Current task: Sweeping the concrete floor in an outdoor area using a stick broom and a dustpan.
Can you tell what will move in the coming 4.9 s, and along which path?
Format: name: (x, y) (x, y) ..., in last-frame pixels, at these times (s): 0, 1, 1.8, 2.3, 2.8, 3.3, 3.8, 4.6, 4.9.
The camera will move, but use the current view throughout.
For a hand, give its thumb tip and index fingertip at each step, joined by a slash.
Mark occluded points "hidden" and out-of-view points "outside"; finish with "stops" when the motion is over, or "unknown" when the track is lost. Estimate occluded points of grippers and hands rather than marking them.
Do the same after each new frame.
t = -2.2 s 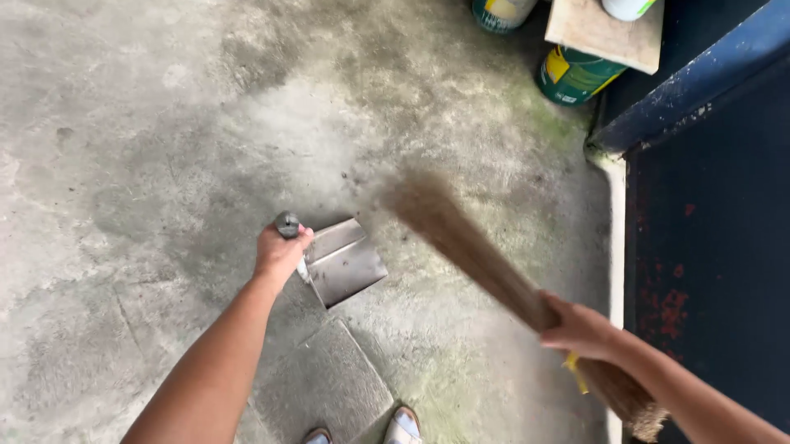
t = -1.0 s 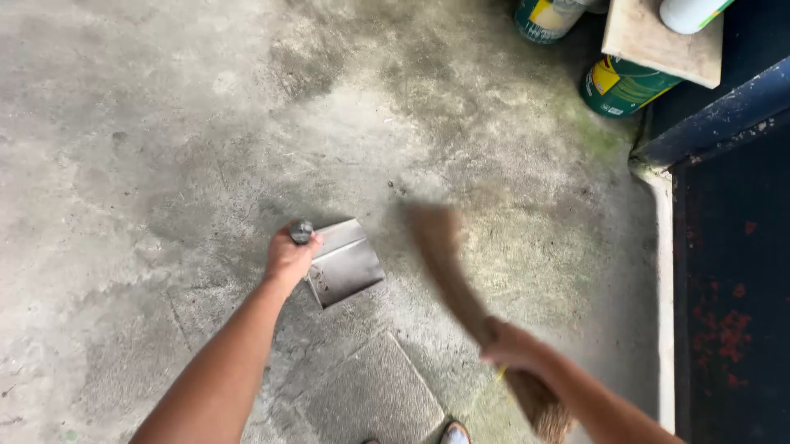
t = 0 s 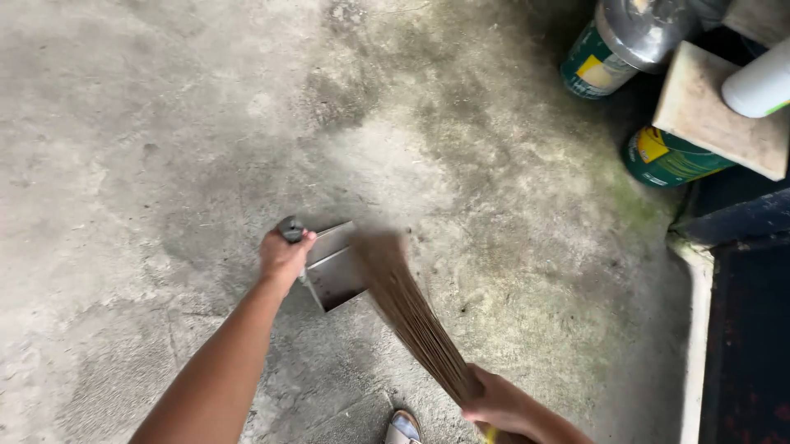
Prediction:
brown stick broom: (434, 352) (468, 278) (407, 263) (449, 209) (454, 239) (397, 320) (468, 226) (371, 324) (386, 273)
long-handled metal dustpan: (333, 268) (339, 243) (296, 215) (304, 215) (297, 232) (281, 272) (261, 300) (202, 346) (192, 370)
left hand: (314, 237)/(306, 239) (311, 204)/(304, 206) (276, 177)/(270, 179) (272, 192)/(264, 194) (251, 211)/(244, 213) (250, 255)/(244, 259) (205, 287)/(197, 292) (156, 328)/(149, 333) (126, 353)/(117, 357)
right hand: (471, 418)/(465, 376) (520, 338)/(501, 292) (441, 308)/(428, 274) (450, 245)/(458, 222) (483, 288)/(467, 246) (443, 367)/(433, 323) (480, 262)/(480, 235) (400, 380)/(390, 332) (398, 320)/(406, 271)

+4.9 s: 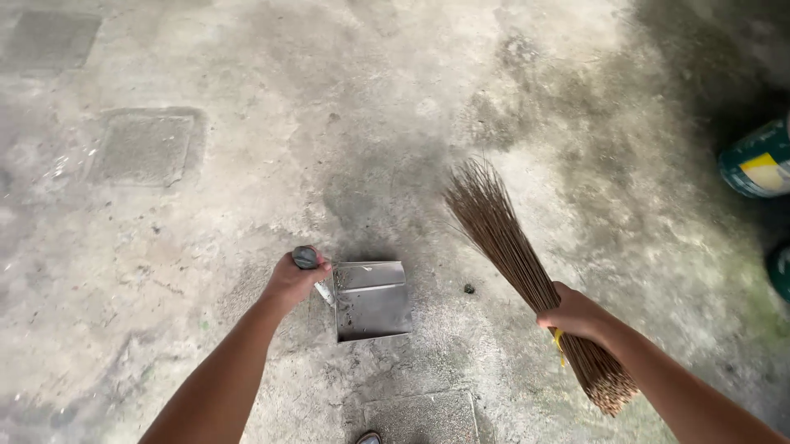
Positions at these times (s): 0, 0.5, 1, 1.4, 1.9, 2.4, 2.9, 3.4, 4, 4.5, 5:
brown stick broom: (535, 284) (500, 279) (416, 285) (378, 356) (376, 381) (511, 384) outside (517, 406) (543, 389) (438, 403) (482, 302)
long-handled metal dustpan: (369, 300) (328, 342) (239, 335) (234, 316) (262, 324) (306, 331) (346, 347) (357, 329) (351, 325) (327, 328) (298, 304)
left hand: (331, 268)/(322, 268) (270, 301)/(258, 304) (184, 312)/(177, 318) (191, 306)/(180, 309) (220, 307)/(212, 311) (277, 298)/(270, 298) (336, 306)/(330, 305) (335, 300)/(329, 297) (322, 287)/(314, 287) (306, 292)/(299, 291) (269, 273)/(261, 275)
right hand: (540, 327)/(550, 289) (509, 317)/(519, 281) (418, 326)/(431, 296) (403, 410)/(397, 360) (387, 437)/(390, 391) (509, 440)/(533, 394) outside outside/(518, 428) (546, 441)/(551, 388) outside/(462, 425) (475, 348)/(494, 313)

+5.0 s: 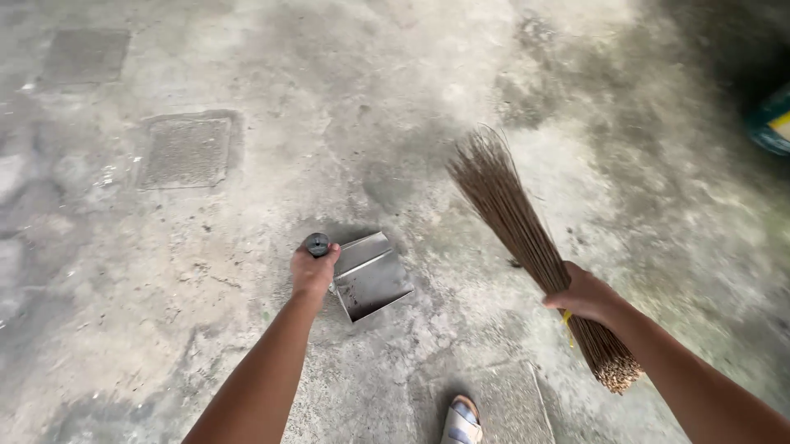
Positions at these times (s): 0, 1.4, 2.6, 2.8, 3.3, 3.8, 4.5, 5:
brown stick broom: (543, 263) (511, 261) (550, 206) (524, 198) (488, 228) (457, 257) (460, 210) (500, 225)
long-handled metal dustpan: (368, 276) (365, 254) (365, 219) (357, 205) (355, 189) (367, 184) (334, 189) (336, 214)
left hand: (338, 247)/(330, 251) (334, 232)/(325, 235) (327, 193)/(320, 199) (325, 184)/(319, 187) (330, 161)/(324, 164) (346, 164)/(339, 165) (302, 168)/(296, 172) (298, 195)/(290, 199)
right hand: (543, 307)/(555, 273) (551, 305)/(530, 268) (553, 241)/(565, 211) (531, 233)/(539, 213) (524, 275)/(509, 240) (488, 304)/(480, 269) (468, 243)/(476, 225) (525, 270)/(510, 237)

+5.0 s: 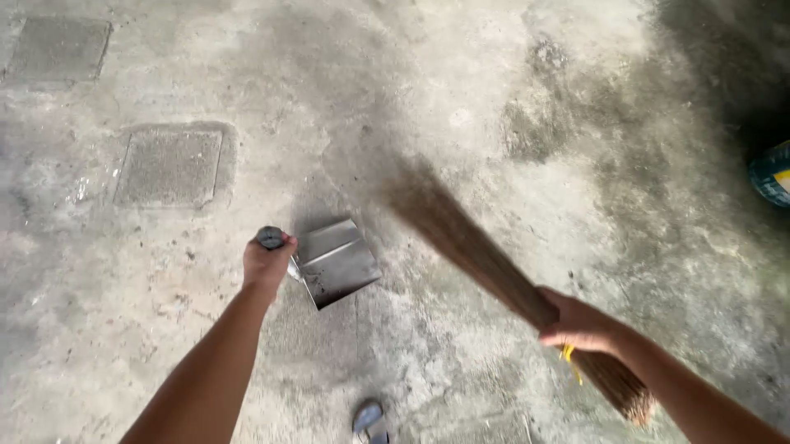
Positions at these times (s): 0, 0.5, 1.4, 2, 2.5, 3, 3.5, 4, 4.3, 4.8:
brown stick broom: (512, 290) (541, 324) (499, 421) (524, 435) (465, 441) (629, 421) (680, 406) (720, 346) (627, 333) (700, 284)
long-handled metal dustpan: (336, 263) (310, 327) (314, 348) (329, 344) (358, 346) (466, 309) (526, 280) (563, 229) (559, 224) (552, 217)
left hand: (295, 241)/(286, 245) (270, 300)/(263, 303) (280, 318)/(272, 318) (305, 313)/(298, 312) (345, 296)/(336, 293) (446, 256)/(437, 254) (521, 224)/(510, 223) (550, 187)/(543, 185) (546, 195)/(539, 194) (535, 184)/(527, 184)
right hand: (538, 347)/(521, 302) (548, 374)/(553, 345) outside outside outside outside outside (705, 374)/(723, 362) (656, 395)/(645, 358) (702, 318)/(702, 303)

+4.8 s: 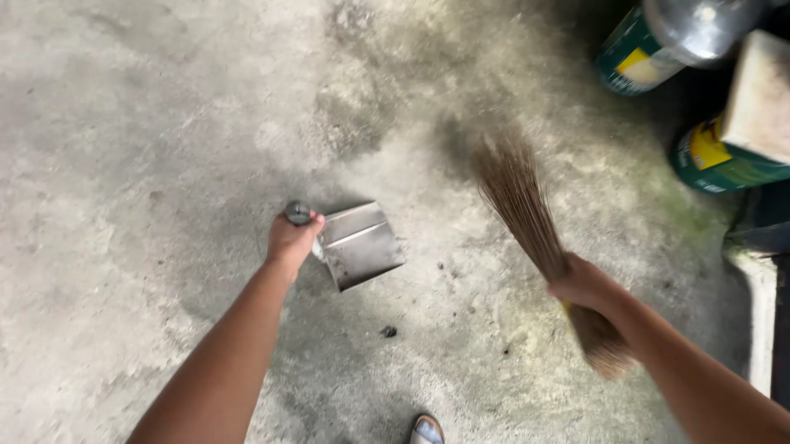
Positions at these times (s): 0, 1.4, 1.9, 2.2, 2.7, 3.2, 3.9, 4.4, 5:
brown stick broom: (546, 252) (510, 290) (580, 290) (658, 297) (783, 298) (720, 187) (396, 67) outside outside
long-handled metal dustpan: (359, 245) (320, 293) (332, 281) (331, 255) (283, 162) (281, 136) (122, 235) outside outside
left hand: (321, 217)/(314, 219) (283, 226)/(275, 229) (280, 160)/(272, 170) (300, 128)/(291, 135) (317, 89)/(302, 107) (308, 60)/(292, 81) outside outside outside
right hand: (553, 294)/(556, 270) (567, 360)/(551, 285) (681, 354)/(668, 329) outside/(773, 317) outside outside (500, 84)/(445, 13) outside outside

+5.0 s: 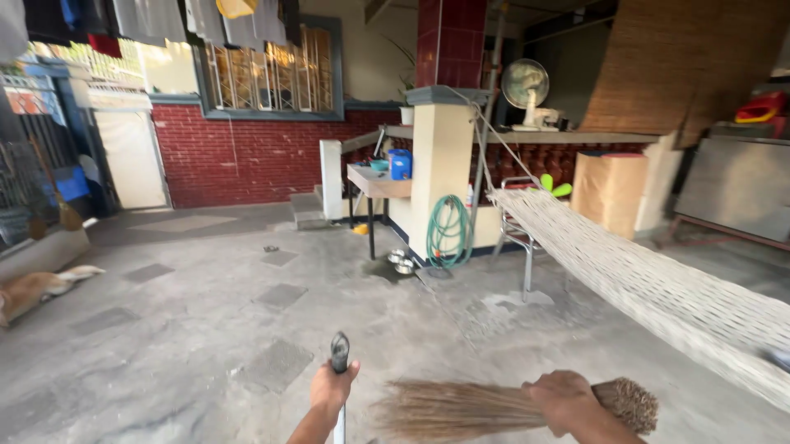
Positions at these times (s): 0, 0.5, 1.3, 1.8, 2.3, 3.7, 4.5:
brown stick broom: (511, 408) (467, 356) (561, 390) outside outside hidden hidden
long-handled metal dustpan: (339, 413) (329, 361) (434, 363) outside outside hidden hidden
left hand: (357, 363)/(346, 370) (346, 331)/(334, 338) (445, 315)/(438, 321) (575, 389)/(565, 392) outside unknown
right hand: (565, 427)/(534, 394) (498, 357)/(488, 344) (597, 423)/(589, 393) outside outside unknown

